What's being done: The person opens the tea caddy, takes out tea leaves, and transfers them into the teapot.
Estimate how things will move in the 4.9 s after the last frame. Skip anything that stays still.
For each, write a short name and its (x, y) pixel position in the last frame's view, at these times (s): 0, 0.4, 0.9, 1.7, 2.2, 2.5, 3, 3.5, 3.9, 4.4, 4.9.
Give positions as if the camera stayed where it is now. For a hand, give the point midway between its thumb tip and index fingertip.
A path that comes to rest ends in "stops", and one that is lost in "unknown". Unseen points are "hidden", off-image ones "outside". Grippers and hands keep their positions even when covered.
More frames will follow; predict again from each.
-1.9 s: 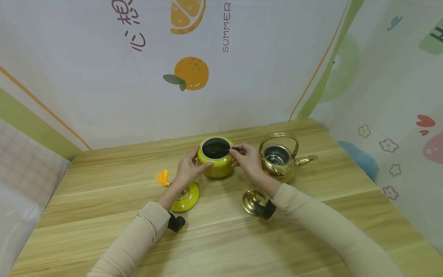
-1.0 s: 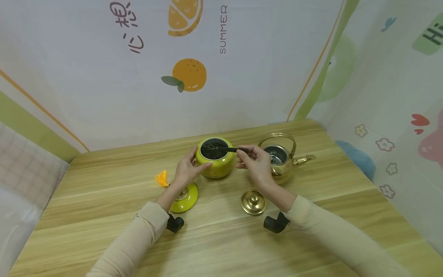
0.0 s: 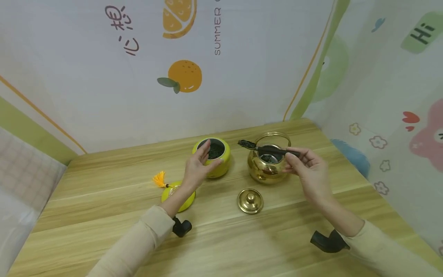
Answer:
dark tea scoop: (269, 149) (298, 152) (306, 150) (294, 143) (286, 142) (284, 143) (283, 143) (294, 143) (326, 135) (322, 152) (313, 161)
left hand: (212, 150) (236, 156) (250, 158) (254, 158) stops
right hand: (283, 152) (309, 155) (314, 155) (302, 148) (293, 143) (288, 140) (290, 137) (304, 136) (343, 130) (331, 153) (322, 169)

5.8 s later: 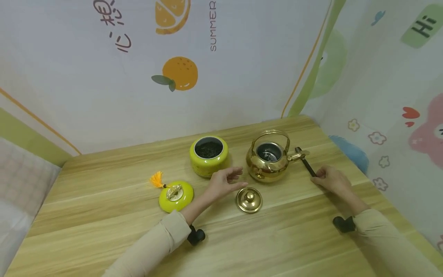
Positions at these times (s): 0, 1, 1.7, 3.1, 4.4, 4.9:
dark tea scoop: (307, 165) (297, 156) stops
gold teapot lid: (249, 199) (250, 199) (252, 196) (272, 151) stops
left hand: (242, 177) (248, 197) (250, 195) (267, 146) stops
right hand: (312, 179) (300, 156) (281, 157) stops

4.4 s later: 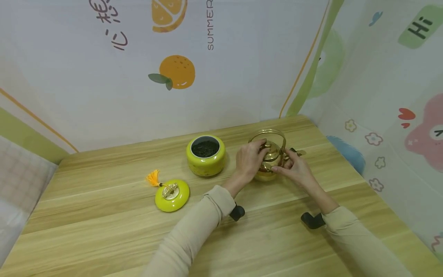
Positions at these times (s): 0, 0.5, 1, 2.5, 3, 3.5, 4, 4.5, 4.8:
yellow tea caddy lid with tassel: (172, 195) (172, 195) (172, 195) (172, 195) (171, 194) (171, 195) (172, 193) (175, 165) (185, 150)
left hand: (265, 145) (266, 147) (265, 148) (169, 188) (166, 192) (165, 193) (165, 189) (165, 161) (174, 145)
right hand: (275, 158) (276, 158) (276, 158) (228, 159) (217, 152) (214, 149) stops

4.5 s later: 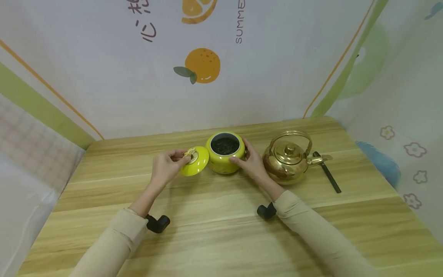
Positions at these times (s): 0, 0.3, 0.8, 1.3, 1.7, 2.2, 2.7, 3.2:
yellow tea caddy lid with tassel: (195, 160) (205, 146) (225, 141) stops
left hand: (185, 155) (195, 140) (216, 134) (220, 136) stops

